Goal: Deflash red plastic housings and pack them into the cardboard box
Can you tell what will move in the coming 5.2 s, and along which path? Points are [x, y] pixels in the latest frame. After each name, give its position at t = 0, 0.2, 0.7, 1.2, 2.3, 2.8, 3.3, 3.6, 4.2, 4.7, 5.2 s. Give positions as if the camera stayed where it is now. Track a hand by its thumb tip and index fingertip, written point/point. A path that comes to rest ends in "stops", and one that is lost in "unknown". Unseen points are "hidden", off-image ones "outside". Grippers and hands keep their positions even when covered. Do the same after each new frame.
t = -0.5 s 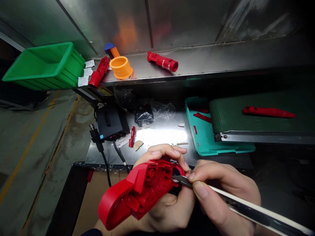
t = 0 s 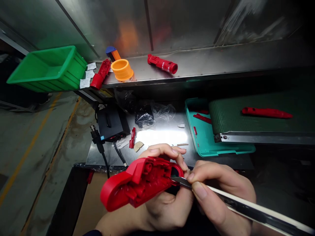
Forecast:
red plastic housing: [142, 183] [143, 163] [157, 148] [216, 182] [214, 204] [211, 212] [210, 193] [215, 192] [200, 200] [169, 213] [86, 187]
white-handled trimming knife: [192, 155] [186, 149] [176, 140] stops
orange-red air blow gun: hidden hidden hidden [242, 170] [276, 229] [272, 229] [271, 221] [260, 225] [251, 179] hidden hidden
left hand: [191, 176]/[167, 156] [186, 172]/[163, 145] [167, 145]/[164, 139] [228, 181]/[217, 174] [210, 210]/[211, 201] [205, 213]/[212, 204] [215, 203]/[213, 191] [228, 204]/[217, 194] [202, 182]/[198, 182] [148, 192]/[165, 185] [29, 209]/[73, 170]

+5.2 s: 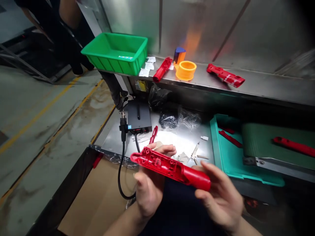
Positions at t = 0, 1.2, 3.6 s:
red plastic housing: [170, 168] [228, 145] [261, 148]
left hand: [139, 173]/[157, 147] [205, 114]/[204, 115] [210, 148]/[204, 127]
right hand: [196, 193]/[200, 164] [253, 167]/[226, 172] unknown

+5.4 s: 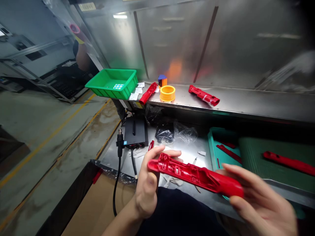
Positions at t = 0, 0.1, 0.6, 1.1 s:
red plastic housing: [195, 175] [186, 171] [170, 170] [165, 171]
left hand: [149, 170]/[162, 147] [149, 163]/[162, 142] [147, 162]/[161, 144] [163, 172]/[170, 160]

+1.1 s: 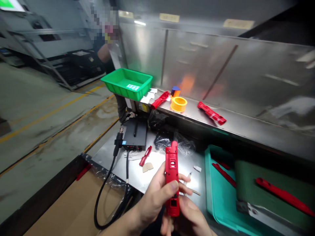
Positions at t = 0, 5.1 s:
red plastic housing: [172, 178] [98, 169]
black hot air gun: [119, 141] [124, 148]
left hand: [176, 178]/[180, 168] [72, 165]/[88, 169]
right hand: [180, 197]/[162, 207] [121, 177]/[105, 164]

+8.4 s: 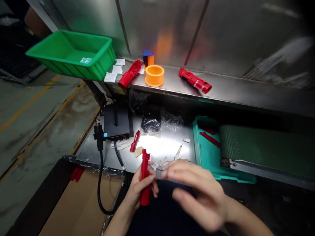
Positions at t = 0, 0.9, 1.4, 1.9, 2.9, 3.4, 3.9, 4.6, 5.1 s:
red plastic housing: [209, 161] [161, 167] [189, 173] [189, 179] [184, 174] [187, 173] [191, 179] [190, 178] [193, 182]
white wiping cloth: [161, 164] [163, 166] [196, 169] [195, 170] [194, 182] [187, 184] [186, 177] [194, 186] [197, 188]
right hand: [179, 196]/[167, 182] [161, 161]/[162, 161] [208, 166]/[209, 159] [210, 159]/[200, 162] [211, 186]/[203, 182] [202, 182]/[195, 179] [207, 182]/[198, 181] [206, 174]/[199, 159] [210, 173]/[204, 171]

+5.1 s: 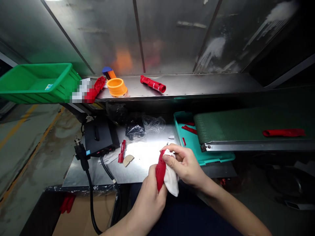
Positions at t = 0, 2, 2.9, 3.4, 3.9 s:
red plastic housing: [160, 170] [160, 168] [163, 173] [163, 188] hidden
white wiping cloth: [171, 176] [169, 161] [175, 176] [186, 198] [184, 202]
left hand: [166, 176]/[166, 175] [165, 175]/[166, 171] [168, 184]/[166, 168] [164, 189]/[164, 177] unknown
right hand: [163, 157]/[161, 157] [170, 158]/[166, 160] [179, 177]/[173, 168] [176, 175]/[167, 177] [174, 173]/[170, 177]

